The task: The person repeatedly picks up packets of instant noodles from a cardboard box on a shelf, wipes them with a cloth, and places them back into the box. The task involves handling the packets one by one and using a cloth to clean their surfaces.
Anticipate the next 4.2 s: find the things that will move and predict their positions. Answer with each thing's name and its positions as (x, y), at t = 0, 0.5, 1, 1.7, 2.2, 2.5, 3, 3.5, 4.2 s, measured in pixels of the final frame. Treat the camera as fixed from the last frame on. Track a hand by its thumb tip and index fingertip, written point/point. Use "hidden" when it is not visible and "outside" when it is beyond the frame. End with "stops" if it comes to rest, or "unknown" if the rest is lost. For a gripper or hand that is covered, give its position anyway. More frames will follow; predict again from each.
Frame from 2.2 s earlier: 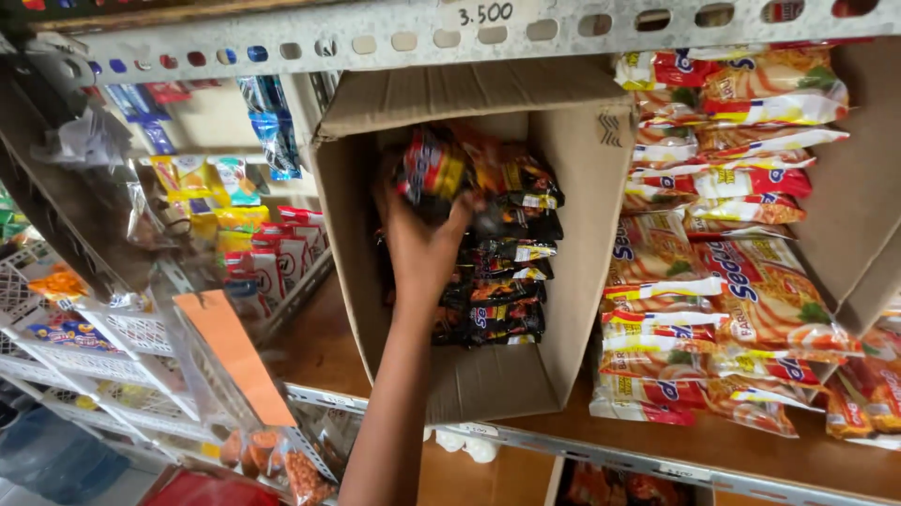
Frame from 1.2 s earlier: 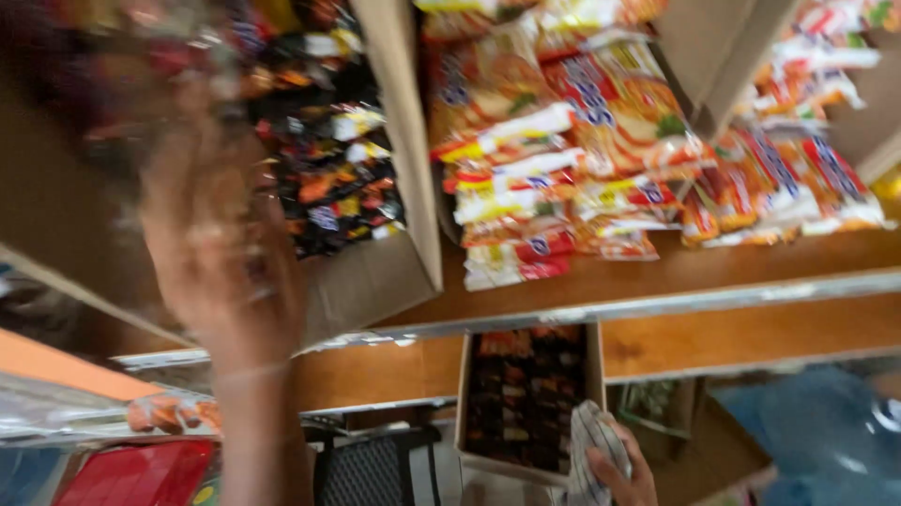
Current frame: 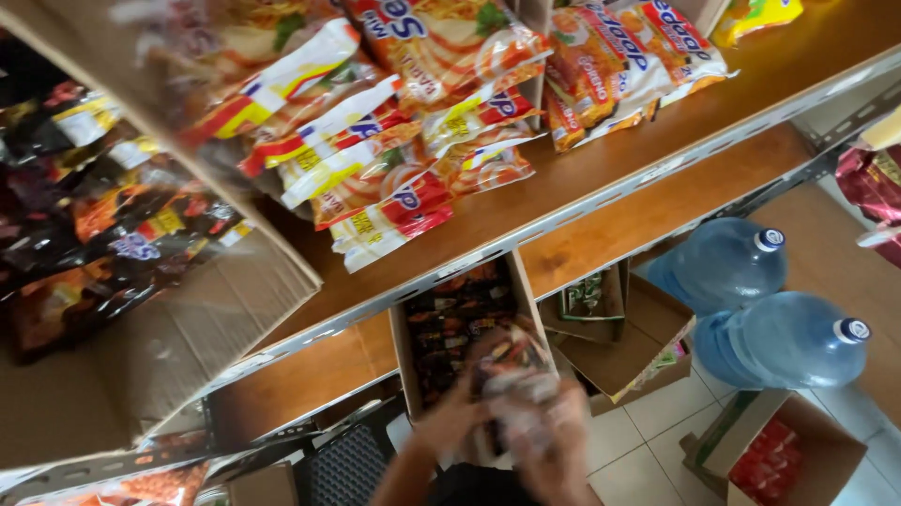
checkered cloth: (527, 408) (470, 403) (497, 420) (544, 357) (517, 384) (486, 412) (535, 457) (492, 420) (509, 377)
black noodle packet: (507, 360) (481, 355) (511, 370) (507, 414) (459, 406) (442, 403) (467, 429) (464, 396) (467, 421)
left hand: (504, 408)/(492, 344) (437, 384)/(472, 372) (460, 381)/(503, 388) (473, 394)/(495, 391) (408, 400)/(462, 385) (384, 405)/(436, 391) (392, 407)/(431, 381) (424, 421)/(441, 385) (431, 421)/(468, 422)
right hand: (534, 416)/(541, 386) (478, 395)/(478, 370) (490, 422)/(499, 399) (529, 373)/(535, 358) (504, 394)/(505, 372) (478, 432)/(481, 407) (514, 441)/(512, 434) (467, 446)/(468, 427) (491, 387)/(491, 366)

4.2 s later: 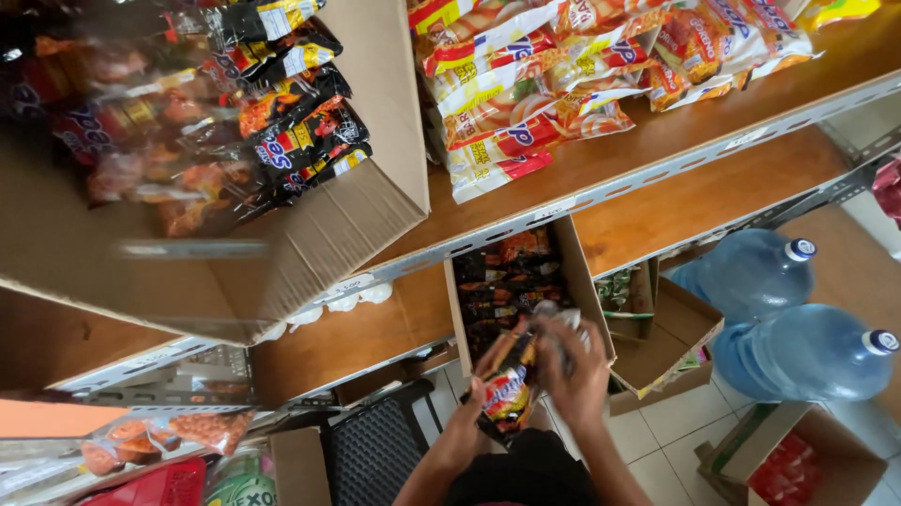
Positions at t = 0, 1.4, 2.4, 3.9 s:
checkered cloth: (560, 335) (555, 337) (556, 372) (571, 313)
black noodle packet: (507, 384) (504, 385) (512, 352) (503, 334)
left hand: (475, 379)/(505, 388) (466, 368)/(499, 342) (513, 402)/(490, 329) (470, 333)/(489, 322)
right hand: (542, 343)/(543, 324) (542, 348)/(539, 328) (539, 387)/(549, 358) (553, 345)/(555, 324)

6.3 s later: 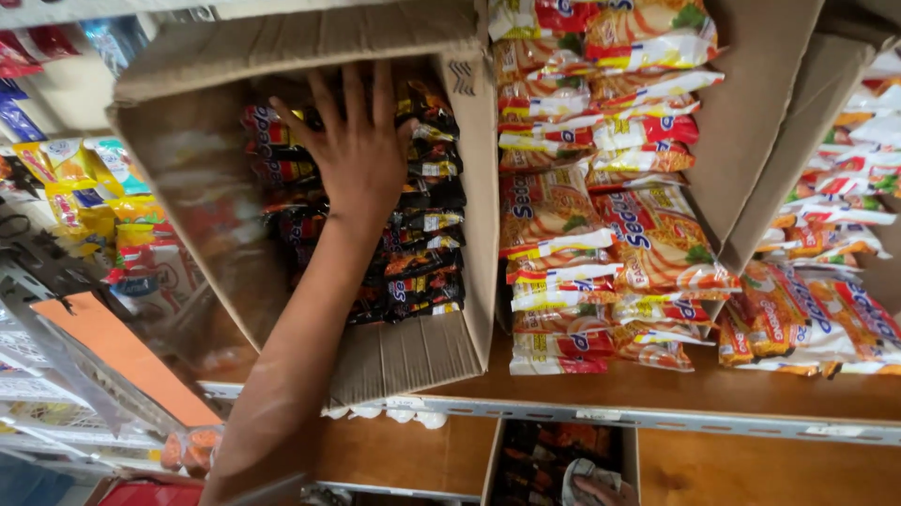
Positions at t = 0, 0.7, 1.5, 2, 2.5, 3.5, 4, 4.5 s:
checkered cloth: hidden outside outside (642, 503) outside outside outside outside
black noodle packet: hidden hidden (547, 469) outside outside outside outside outside
left hand: (413, 120)/(376, 59) (565, 469)/(572, 444) (541, 463)/(540, 454) outside/(593, 494) outside outside (558, 498)/outside (553, 474)/(592, 503)

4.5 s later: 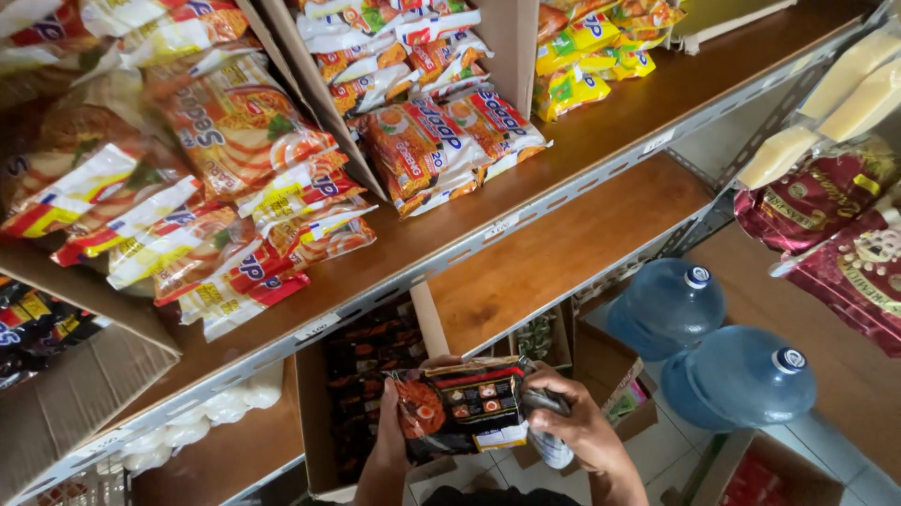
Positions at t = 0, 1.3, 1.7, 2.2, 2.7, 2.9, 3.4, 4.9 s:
checkered cloth: (546, 426) (570, 368) (554, 351) (570, 366) (564, 343) (505, 396) (502, 416) (558, 404)
black noodle packet: (465, 408) (511, 390) (501, 399) (487, 381) (511, 402) (514, 361) (504, 366) (495, 388)
left hand: (389, 371)/(437, 368) (482, 387)/(492, 351) (499, 418)/(484, 374) (427, 381)/(452, 345) (480, 404)/(498, 364) (495, 436)/(491, 409) (442, 379)/(466, 345) (439, 377)/(441, 362)
right hand: (529, 415)/(525, 392) (552, 371)/(561, 345) (534, 363)/(530, 347) (547, 379)/(552, 363) (545, 367)/(545, 342) (490, 413)/(481, 392) (484, 433)/(483, 418) (527, 400)/(530, 396)

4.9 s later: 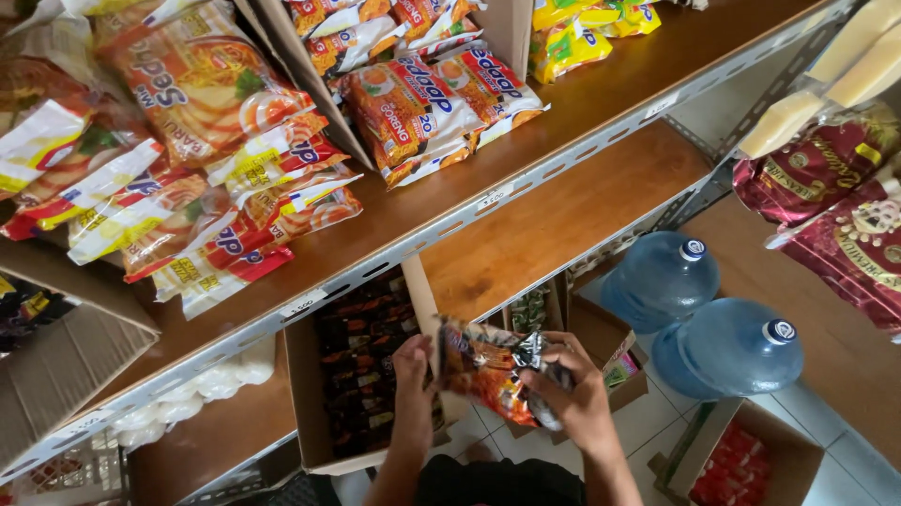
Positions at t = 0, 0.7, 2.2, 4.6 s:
checkered cloth: (549, 387) (505, 375) (550, 407) hidden
black noodle packet: (486, 370) (477, 367) (476, 387) outside
left hand: (428, 359)/(431, 342) (454, 378)/(474, 370) (409, 360)/(444, 352) outside
right hand: (517, 383)/(521, 378) (501, 367)/(507, 341) (532, 385)/(524, 371) unknown

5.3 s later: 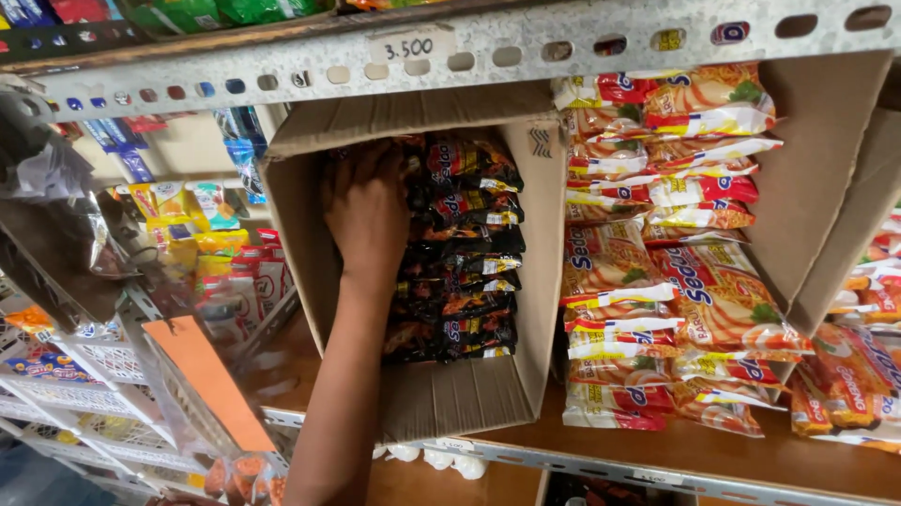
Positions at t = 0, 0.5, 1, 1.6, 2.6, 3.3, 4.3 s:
black noodle packet: hidden hidden hidden (553, 483) outside outside outside
left hand: (393, 188)/(400, 156) (532, 465)/(546, 444) outside (544, 469)/(526, 458) outside outside outside

